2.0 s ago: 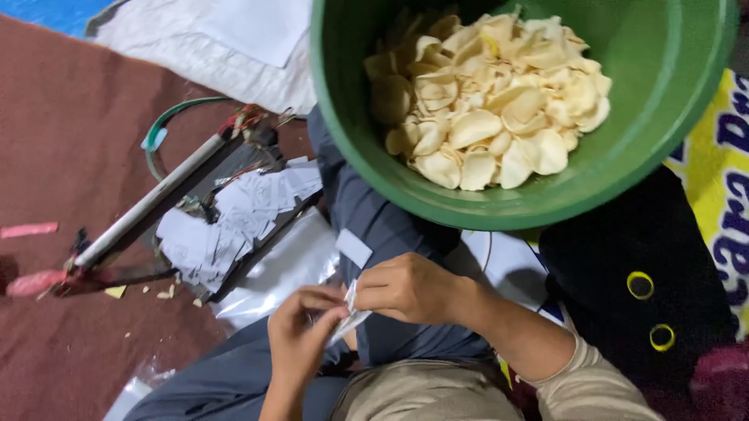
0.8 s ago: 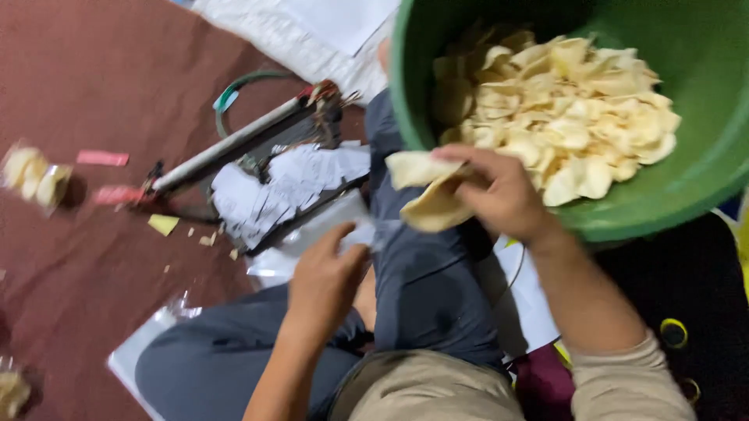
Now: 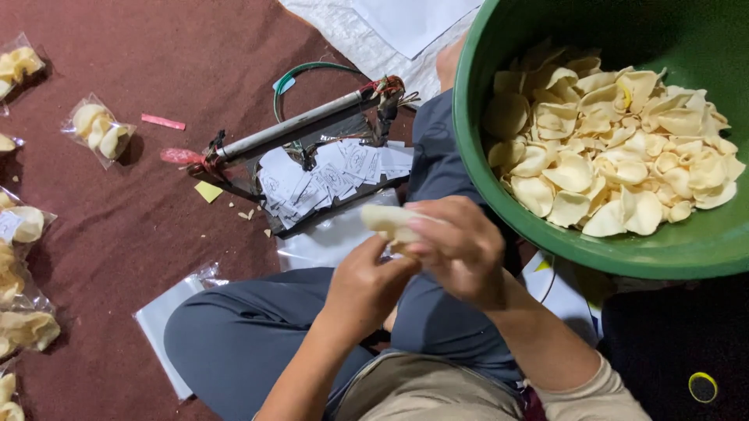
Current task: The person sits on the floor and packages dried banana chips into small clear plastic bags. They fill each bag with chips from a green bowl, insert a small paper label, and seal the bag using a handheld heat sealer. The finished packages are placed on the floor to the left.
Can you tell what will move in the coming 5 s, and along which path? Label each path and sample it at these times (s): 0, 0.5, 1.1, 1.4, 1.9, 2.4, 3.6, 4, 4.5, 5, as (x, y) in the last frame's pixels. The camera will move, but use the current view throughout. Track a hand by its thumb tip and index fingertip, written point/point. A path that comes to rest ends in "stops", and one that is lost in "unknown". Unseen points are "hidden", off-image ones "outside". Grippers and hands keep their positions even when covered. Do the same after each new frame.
small clear plastic bag: (396, 248) (410, 238) (383, 230) (389, 207) (410, 222) (379, 270) (390, 318) (401, 312) (402, 310) (404, 302)
handful of pale yellow chips: (393, 225) (408, 230) (377, 222) (387, 203) hidden hidden hidden hidden hidden hidden
handful of pale yellow chips: hidden hidden hidden (554, 71) (428, 211) (392, 238) hidden hidden hidden hidden
left hand: (411, 259)/(415, 266) (409, 252)/(410, 259) (377, 250)/(377, 254) (376, 222)/(379, 224) (403, 232)/(409, 235) (386, 250)/(383, 245) (405, 316)/(398, 262) (394, 325)/(402, 269) (397, 323)/(407, 269) (402, 325)/(407, 274)
right hand: (406, 250)/(405, 225) (419, 288)/(405, 244) (508, 131)/(509, 116) (544, 104)/(570, 38) (447, 230)/(389, 188) (386, 228)/(383, 211) (376, 293)/(370, 288) (369, 189)/(370, 176) (375, 182)/(378, 180) (411, 202)/(411, 199)

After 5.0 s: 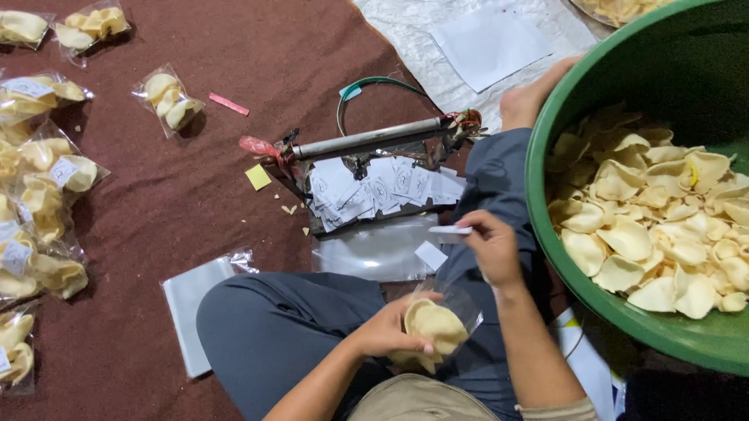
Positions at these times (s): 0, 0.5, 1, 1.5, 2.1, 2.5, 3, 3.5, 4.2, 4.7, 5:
small clear plastic bag: (437, 327) (421, 265) (421, 299) (436, 323) (406, 313) (402, 312) (403, 310) (399, 298) (398, 305) (429, 289) (435, 297)
small white paper label: (451, 230) (448, 272) (417, 285) hidden hidden hidden hidden hidden hidden (436, 270) (426, 259)
left hand: (432, 351)/(442, 300) (419, 279)/(411, 232) (413, 312)/(416, 258) (437, 351)/(432, 284) (411, 313)/(395, 259) (408, 321)/(396, 261) (411, 314)/(398, 262) (395, 290)/(374, 246) (380, 276)/(385, 262) (393, 305)/(402, 309) (386, 286)/(391, 292)
right hand: (459, 229)/(461, 226) (460, 256)/(454, 271) (425, 286)/(429, 281) (430, 305)/(424, 301) (414, 297)/(420, 234) (407, 296)/(406, 240) (414, 287)/(400, 247) (420, 266)/(406, 253) (416, 270)/(405, 274) (457, 320)/(457, 305) (495, 267)/(489, 266)

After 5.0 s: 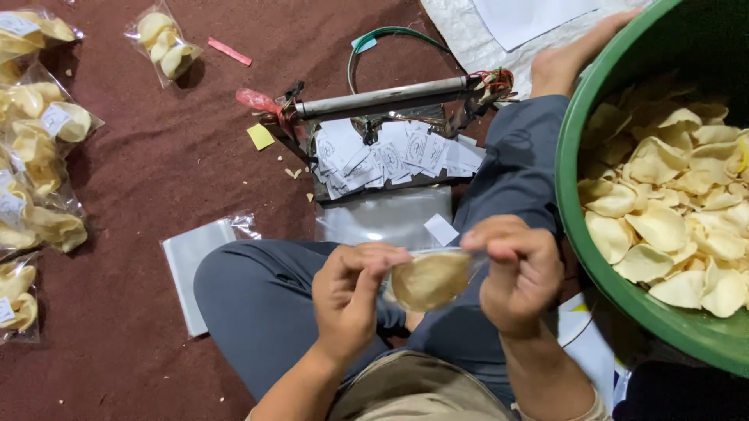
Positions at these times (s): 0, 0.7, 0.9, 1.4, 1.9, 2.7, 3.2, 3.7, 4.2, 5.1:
small clear plastic bag: (431, 278) (407, 228) (406, 224) (398, 215) (394, 204) (396, 180) (381, 211) outside hidden hidden
small white paper label: (425, 235) (410, 213) (407, 209) hidden hidden hidden (380, 191) outside hidden hidden
left hand: (377, 263)/(383, 270) (379, 228)/(388, 222) (378, 236)/(374, 233) (353, 172)/(353, 174) (346, 165)/(346, 167) (351, 162)/(353, 176) (358, 237)/(353, 234) outside (70, 188)/outside (415, 291)/(434, 263)
right hand: (502, 250)/(495, 248) (441, 211)/(440, 208) (437, 209)/(438, 213) (440, 159)/(437, 164) (431, 147)/(440, 158) (440, 145)/(450, 147) (440, 186)/(434, 186) (439, 336)/(497, 188) (501, 299)/(559, 216) (441, 278)/(433, 249)

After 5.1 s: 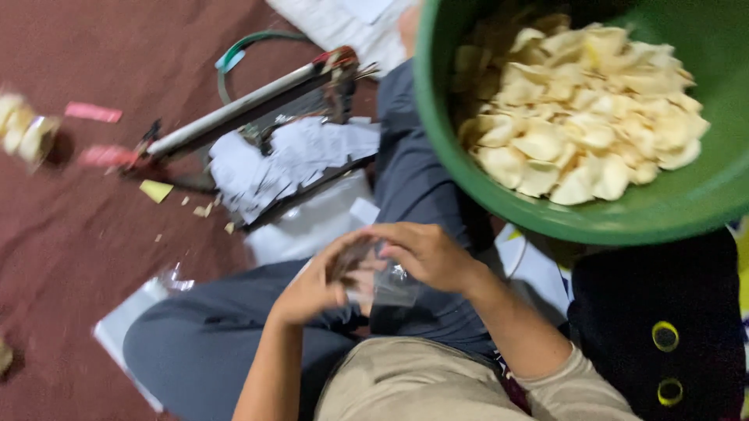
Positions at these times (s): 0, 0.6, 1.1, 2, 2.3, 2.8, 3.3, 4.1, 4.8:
small clear plastic bag: (384, 275) (411, 316) (365, 241) (380, 254) (387, 276) (383, 257) (364, 251) (389, 246) (360, 256)
handful of pale yellow chips: hidden hidden hidden (408, 275) (388, 272) (380, 257) (364, 250) hidden hidden
left hand: (360, 274)/(377, 240) (407, 302)/(395, 294) (342, 251)/(343, 241) (386, 273)/(393, 266) (399, 293)/(402, 295) (384, 285)/(383, 282) (364, 274)/(364, 276) (393, 263)/(396, 269) (351, 298)/(351, 214)
right hand: (380, 252)/(363, 228) (435, 280)/(438, 286) (570, 156)/(524, 145) (404, 265)/(394, 254) (406, 253)/(405, 260) (511, 111)/(481, 96) (495, 109)/(497, 114) (416, 281)/(390, 249) (470, 120)/(475, 85)

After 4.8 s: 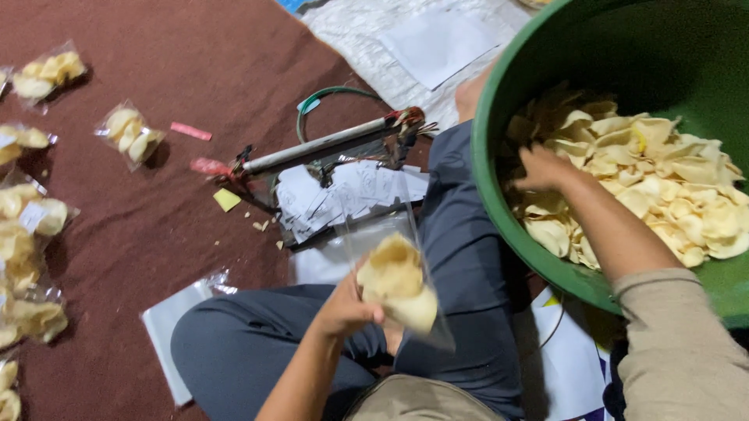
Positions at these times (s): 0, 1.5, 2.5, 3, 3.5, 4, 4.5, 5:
small clear plastic bag: (400, 287) (484, 291) (487, 263) (463, 286) (446, 340) (436, 338) (402, 304) (398, 270)
small white paper label: (412, 247) (412, 247) (412, 247) (412, 247) (412, 247) (412, 247) (397, 231) (405, 253)
handful of pale yellow chips: hidden (549, 235) (523, 237) (485, 268) hidden hidden hidden hidden
left hand: (388, 323)/(397, 249) (473, 309)/(495, 253) (477, 284)/(487, 236) (452, 311)/(467, 259) (444, 364)/(469, 311) (424, 370)/(443, 305) (408, 338)/(406, 279) (402, 294)/(389, 245)
right hand: (512, 186)/(519, 156) (568, 252)/(536, 215) (546, 256)/(505, 198) (489, 264)/(481, 249) (458, 348)/(461, 334) (447, 312)/(450, 295) (406, 228)/(401, 226) (417, 233)/(421, 248)

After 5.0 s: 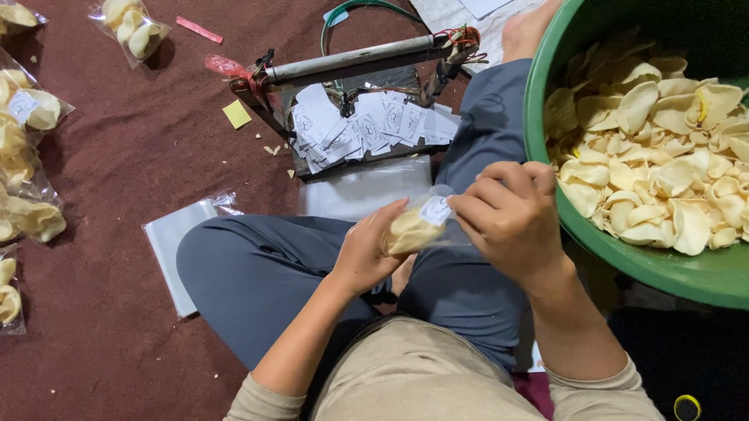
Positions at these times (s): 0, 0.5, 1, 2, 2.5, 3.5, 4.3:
small clear plastic bag: (418, 227) (416, 237) (422, 241) (413, 243) (413, 214) (385, 180) (395, 164)
small white paper label: (435, 210) (429, 216) (422, 224) (422, 203) (422, 196) hidden hidden
left hand: (415, 251)/(408, 198) (421, 261)/(396, 194) (403, 287)/(405, 284) (377, 237)/(390, 232) (381, 222)/(375, 222) (330, 143)/(329, 147) (384, 177)/(383, 177)
right hand: (450, 190)/(452, 207) (467, 215)/(459, 197) (488, 285)/(480, 278) (458, 217)/(446, 220) (442, 197)/(445, 201) (416, 118)/(426, 126) (420, 163)/(416, 156)

